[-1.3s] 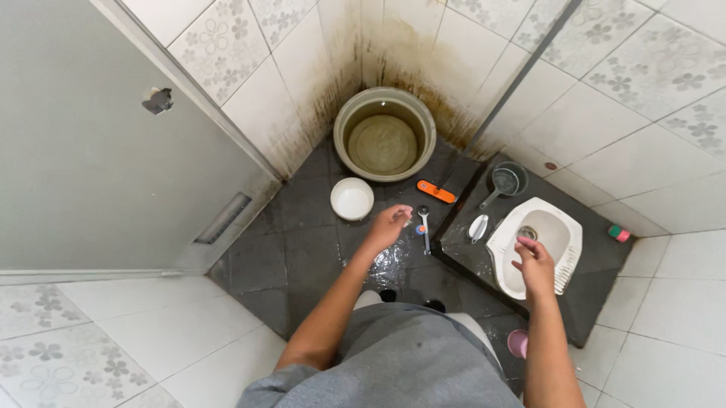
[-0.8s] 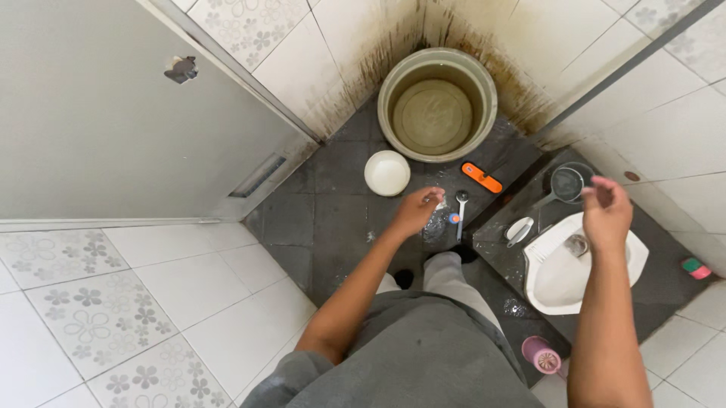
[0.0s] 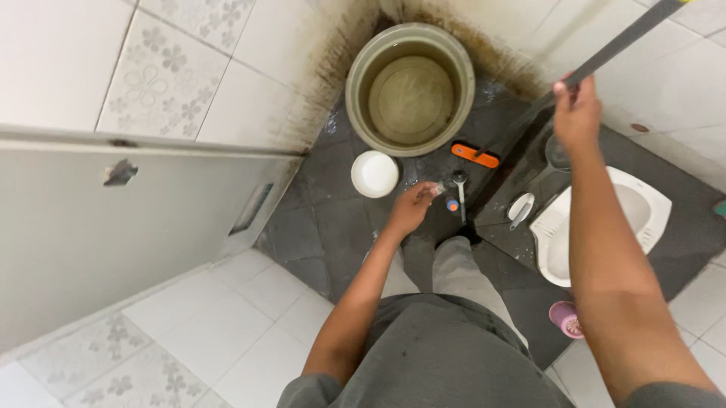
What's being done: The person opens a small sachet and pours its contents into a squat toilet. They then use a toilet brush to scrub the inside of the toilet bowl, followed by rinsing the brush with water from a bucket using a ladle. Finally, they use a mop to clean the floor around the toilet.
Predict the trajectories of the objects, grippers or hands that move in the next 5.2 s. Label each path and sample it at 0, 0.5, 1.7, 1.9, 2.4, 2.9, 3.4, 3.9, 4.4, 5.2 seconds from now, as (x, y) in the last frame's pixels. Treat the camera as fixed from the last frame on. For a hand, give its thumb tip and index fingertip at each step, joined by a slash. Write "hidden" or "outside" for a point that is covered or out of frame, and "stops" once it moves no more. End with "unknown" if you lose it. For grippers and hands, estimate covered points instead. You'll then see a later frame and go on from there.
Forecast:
long-handled floor brush with orange head and grey pole: (551, 99) (668, 223) outside outside outside outside (674, 332) (660, 334) (646, 311) (627, 343)
left hand: (433, 192)/(435, 187) (556, 220)/(567, 183) (708, 390)/(699, 381) outside outside outside (598, 314)/(592, 305) (564, 295)/(561, 288) (577, 298)/(574, 292) (564, 296)/(559, 289)
right hand: (561, 88)/(570, 80) outside outside outside outside outside (651, 344)/(676, 334) (648, 350)/(648, 338) (628, 325)/(638, 314) (610, 362)/(622, 348)

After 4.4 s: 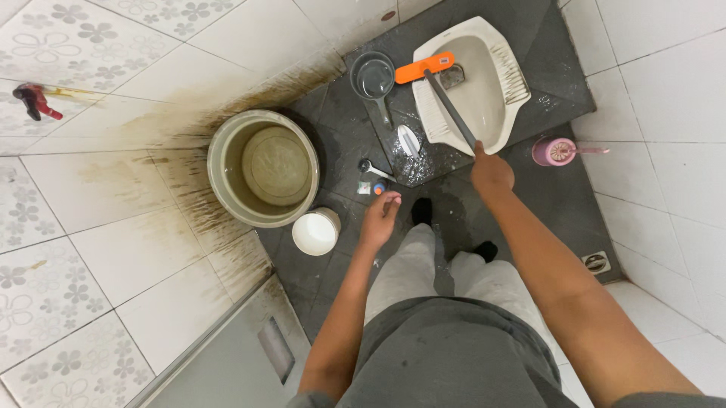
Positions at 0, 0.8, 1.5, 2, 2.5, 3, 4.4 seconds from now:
long-handled floor brush with orange head and grey pole: (471, 139) (487, 174) (473, 168) (523, 180) (529, 161) (576, 149) (594, 126)
left hand: (398, 198)/(398, 194) (395, 204)/(393, 201) (403, 221)/(403, 217) (413, 230)/(413, 226) (414, 240)/(413, 236) (446, 212)/(445, 207) (477, 118)/(475, 115)
right hand: (478, 160)/(480, 142) (498, 200)/(499, 177) (486, 194)/(484, 171) (540, 200)/(536, 179) (544, 177)/(543, 160) (589, 168)/(589, 162) (603, 159)/(608, 133)

